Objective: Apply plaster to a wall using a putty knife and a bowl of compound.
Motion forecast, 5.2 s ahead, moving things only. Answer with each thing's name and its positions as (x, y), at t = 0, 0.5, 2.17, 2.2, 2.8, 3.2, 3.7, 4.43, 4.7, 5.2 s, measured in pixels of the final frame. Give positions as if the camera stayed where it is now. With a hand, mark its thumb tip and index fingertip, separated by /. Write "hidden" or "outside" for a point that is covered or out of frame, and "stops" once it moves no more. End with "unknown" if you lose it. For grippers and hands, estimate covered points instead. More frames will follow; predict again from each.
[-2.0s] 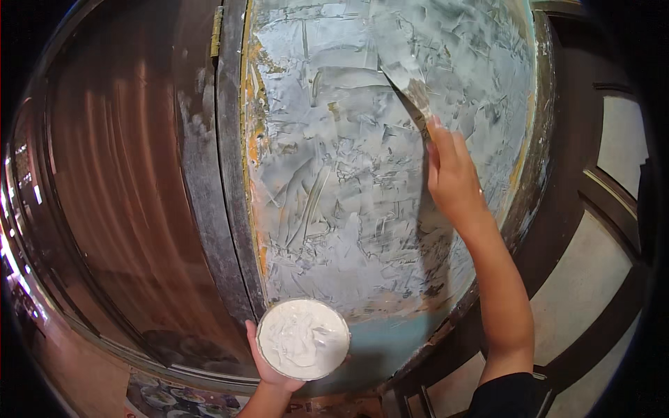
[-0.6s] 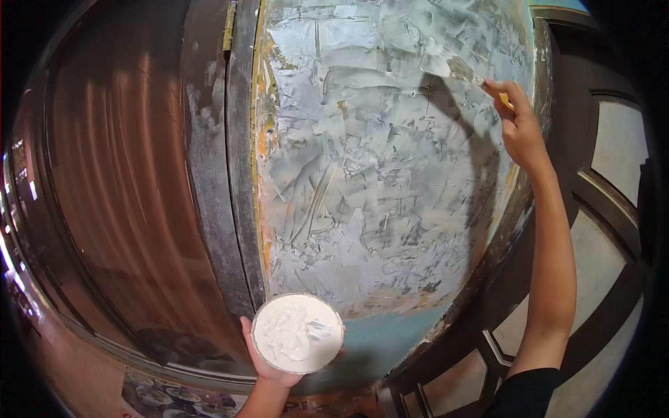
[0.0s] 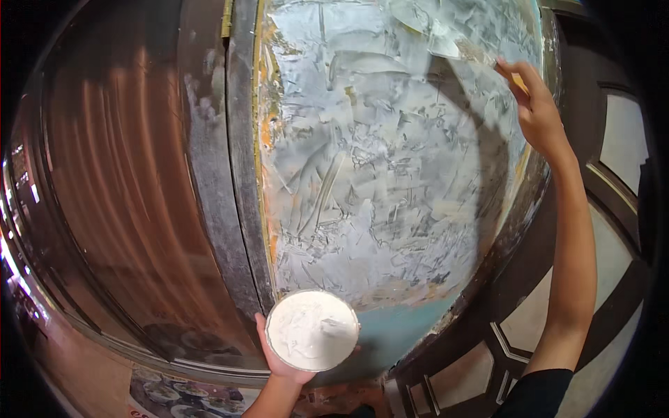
putty knife with yellow handle: (482, 56) (491, 72) (460, 75) (456, 79) (442, 102) (452, 93) (456, 110) (409, 177) (432, 134) (427, 133)
right hand: (514, 92)/(494, 64) (521, 105)/(500, 74) (456, 104)/(466, 99) (448, 110)/(459, 105) (425, 135)/(443, 121) (436, 127)/(453, 115) (438, 144)/(456, 136) (398, 210)/(412, 201) (418, 171)/(433, 162) (413, 169)/(427, 163)

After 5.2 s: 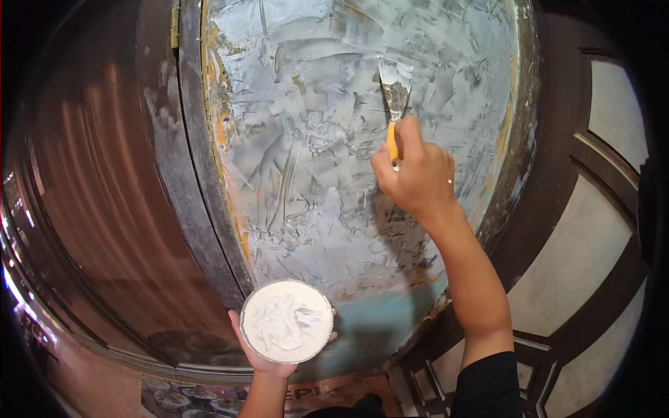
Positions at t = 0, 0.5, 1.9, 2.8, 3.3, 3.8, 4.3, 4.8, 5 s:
round bowl of white plaster: (287, 321) (286, 320) (291, 322) (309, 329) (311, 328) (312, 330) (353, 327) (391, 314) (395, 314)
putty knife with yellow handle: (394, 113) (390, 118) (377, 267) (347, 332) (349, 332) (367, 337) (393, 319) (431, 300) (428, 303)
left hand: (226, 313)/(288, 285) (225, 310)/(286, 283) (230, 314)/(283, 286) (255, 317)/(299, 298) (257, 316)/(301, 296) (258, 318)/(305, 298) (297, 317)/(343, 295) (336, 307)/(383, 279) (342, 310)/(383, 283)
right hand: (383, 152)/(397, 145) (382, 156)/(396, 147) (410, 287)/(394, 273) (370, 349)/(355, 334) (376, 349)/(361, 337) (395, 347)/(384, 338) (419, 328)/(408, 323) (455, 308)/(451, 305) (450, 313)/(443, 302)

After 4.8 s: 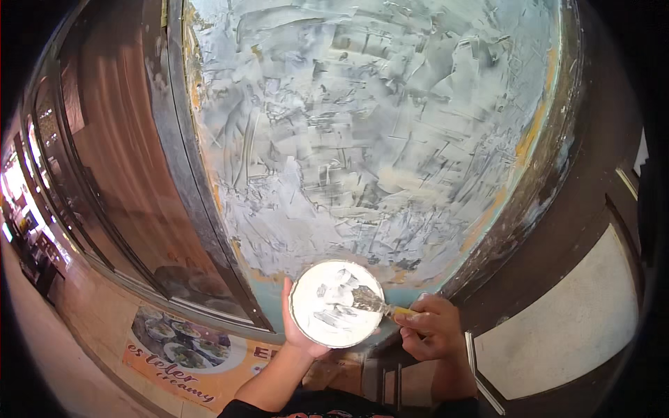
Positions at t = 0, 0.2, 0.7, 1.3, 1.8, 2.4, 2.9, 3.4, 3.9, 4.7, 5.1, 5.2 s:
round bowl of white plaster: (337, 304) (347, 306) (349, 310) (351, 298) (325, 273) (297, 275) (283, 292) (312, 286) (348, 276) (361, 275) stops
putty knife with yellow handle: (378, 305) (381, 308) (379, 315) (390, 299) (378, 273) (337, 290) (337, 309) (384, 313) (407, 293) (424, 278) (431, 268) (425, 267)
left hand: (285, 277)/(341, 265) (293, 282)/(346, 269) (296, 291)/(353, 275) (293, 274)/(351, 257) (264, 241)/(328, 227) (238, 246)/(300, 241) (222, 261)/(266, 247) unknown
right hand: (406, 326)/(395, 320) (403, 328)/(395, 314) (406, 349)/(408, 308) (407, 322)/(402, 300) (402, 301)/(393, 296) (357, 335)/(341, 324) (358, 336)/(352, 321) (401, 341)/(397, 331) (423, 324)/(421, 314) (442, 315)/(438, 303) (443, 303)/(443, 283) (439, 301)/(441, 279)

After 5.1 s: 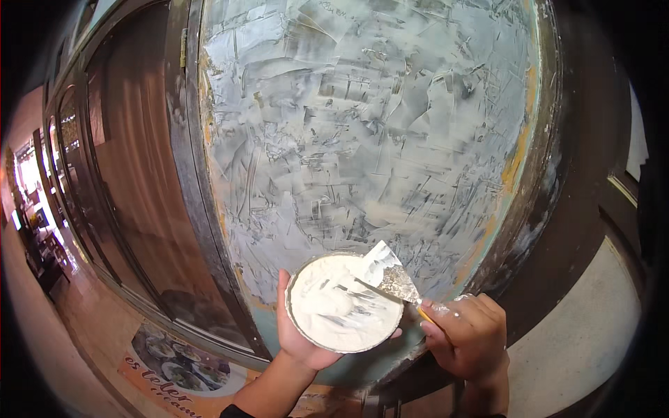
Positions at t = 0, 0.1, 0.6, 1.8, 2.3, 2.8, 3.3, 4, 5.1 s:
round bowl of white plaster: (345, 302) (345, 303) (327, 290) (257, 270) (246, 268) (249, 263) (249, 246) (261, 223) (288, 237)
putty knife with yellow handle: (410, 295) (404, 294) (383, 280) (302, 273) (283, 280) (282, 264) (295, 224) (337, 89) (350, 52)
left hand: (284, 269)/(356, 257) (284, 268)/(356, 256) (267, 258)/(337, 245) (211, 241)/(266, 232) (203, 239)/(256, 232) (205, 229)/(259, 222) (199, 211)/(261, 198) (202, 193)/(272, 177) (221, 201)/(294, 187)
right hand: (422, 329)/(422, 308) (417, 326)/(419, 304) (411, 306)/(412, 288) (326, 298)/(325, 271) (315, 296)/(303, 275) (298, 294)/(300, 268) (316, 252)/(321, 225) (358, 121)/(361, 104) (375, 78)/(372, 61)

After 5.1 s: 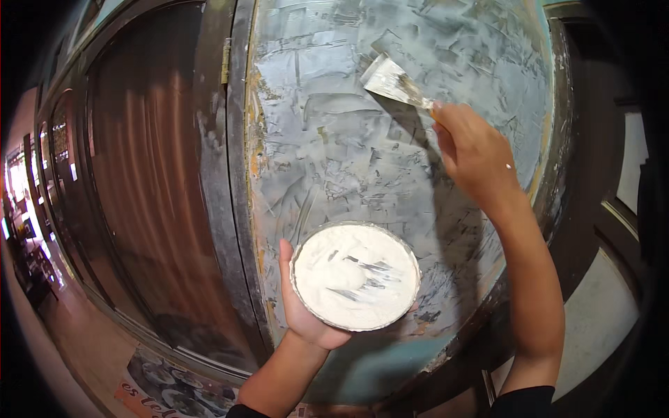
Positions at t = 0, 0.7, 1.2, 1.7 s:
putty knife with yellow handle: (418, 98) (441, 105) (451, 92) (453, 95)
left hand: (279, 241)/(355, 226) (283, 241)/(360, 230) (299, 241)/(373, 232) (298, 241)/(372, 233)
right hand: (439, 128)/(439, 112) (463, 130)/(462, 116) (472, 116)/(468, 101) (481, 113)/(476, 101)

